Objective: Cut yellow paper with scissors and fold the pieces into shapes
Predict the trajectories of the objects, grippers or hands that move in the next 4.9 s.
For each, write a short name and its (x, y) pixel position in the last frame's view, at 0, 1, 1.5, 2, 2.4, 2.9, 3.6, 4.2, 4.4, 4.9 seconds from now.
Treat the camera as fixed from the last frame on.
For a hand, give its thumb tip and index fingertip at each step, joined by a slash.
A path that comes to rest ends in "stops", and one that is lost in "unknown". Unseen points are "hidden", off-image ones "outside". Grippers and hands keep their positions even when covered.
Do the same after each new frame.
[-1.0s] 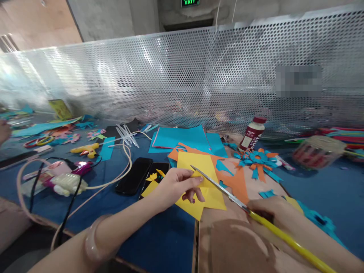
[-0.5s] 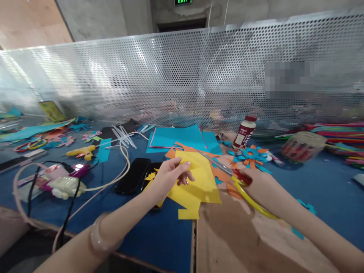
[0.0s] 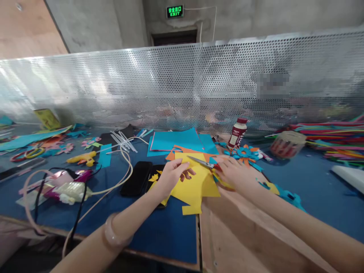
folded yellow paper cutout: (185, 161) (189, 167) (187, 166) (190, 166) (200, 172) (204, 177) (201, 174) (201, 180) (201, 181) (199, 174)
yellow paper offcut strip: (191, 210) (198, 235) (203, 223) (235, 195) (254, 178) stops
left hand: (190, 163)/(192, 170) (195, 170)/(196, 176) (193, 164)/(196, 173) (193, 164)/(199, 174) (199, 170)/(205, 170) (200, 179)/(202, 172) (196, 174)/(196, 169) (201, 177)/(200, 176) (200, 179)/(201, 175) (202, 181)/(197, 165)
right hand: (212, 178)/(212, 173) (203, 233)/(200, 231) (205, 221)/(202, 228) unknown

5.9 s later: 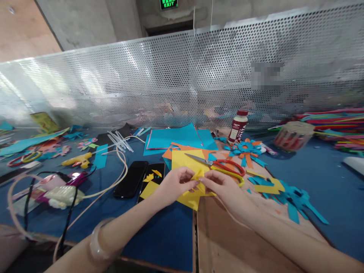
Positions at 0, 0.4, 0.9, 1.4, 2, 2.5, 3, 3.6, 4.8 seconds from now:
folded yellow paper cutout: (198, 177) (199, 177) (201, 177) (202, 177) (202, 177) (202, 177) (201, 178) (200, 181) (197, 186)
left hand: (201, 183)/(198, 180) (202, 184)/(200, 181) (198, 183)/(199, 176) (198, 184)/(200, 173) (200, 182)/(200, 177) (202, 182)/(201, 178) (201, 183)/(199, 180) (201, 187)/(197, 177) (193, 181)/(195, 172)
right hand: (201, 178)/(203, 181) (200, 178)/(203, 181) (200, 180)/(203, 186) (202, 180)/(202, 183) (203, 179)/(202, 180) (202, 179)/(203, 181) (200, 180)/(201, 183) (203, 178)/(205, 183) (199, 183)/(203, 198)

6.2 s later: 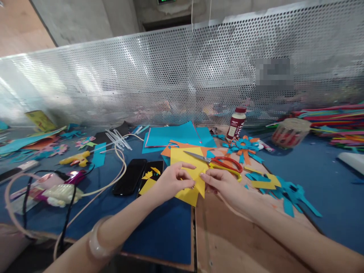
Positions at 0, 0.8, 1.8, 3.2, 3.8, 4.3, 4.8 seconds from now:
folded yellow paper cutout: (199, 182) (197, 167) (192, 173) (200, 169) (199, 170) (196, 169) (196, 167)
left hand: (195, 183)/(196, 170) (197, 160)/(195, 161) unknown
right hand: (201, 174)/(207, 186) (197, 173)/(198, 173) (195, 175)/(193, 168) (206, 163)/(200, 159) (205, 165)/(200, 161) (203, 164)/(199, 161) unknown

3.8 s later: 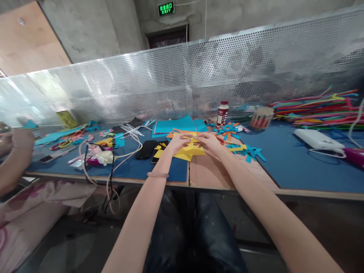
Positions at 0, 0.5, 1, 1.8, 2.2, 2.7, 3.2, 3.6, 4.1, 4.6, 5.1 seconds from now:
folded yellow paper cutout: (193, 141) (192, 142) (192, 140) (191, 137) (191, 137) (189, 138) (187, 136) (188, 135) (189, 136) stops

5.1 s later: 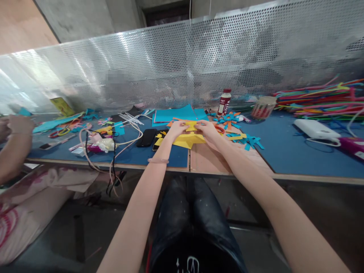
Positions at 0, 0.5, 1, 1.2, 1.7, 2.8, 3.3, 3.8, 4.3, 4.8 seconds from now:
folded yellow paper cutout: (192, 126) (191, 126) (191, 127) (191, 125) (191, 124) (181, 123) (191, 125) (190, 126) (191, 127) (191, 130)

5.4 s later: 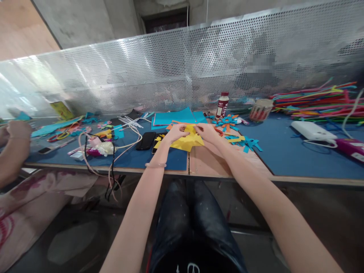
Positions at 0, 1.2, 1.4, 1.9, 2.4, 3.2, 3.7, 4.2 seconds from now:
left hand: (191, 133)/(190, 131) (189, 125)/(187, 126) (189, 125)/(187, 127) (190, 125)/(188, 128) (188, 126)/(188, 126) (188, 127)/(187, 128) (188, 129)/(189, 127) (189, 126)/(190, 127)

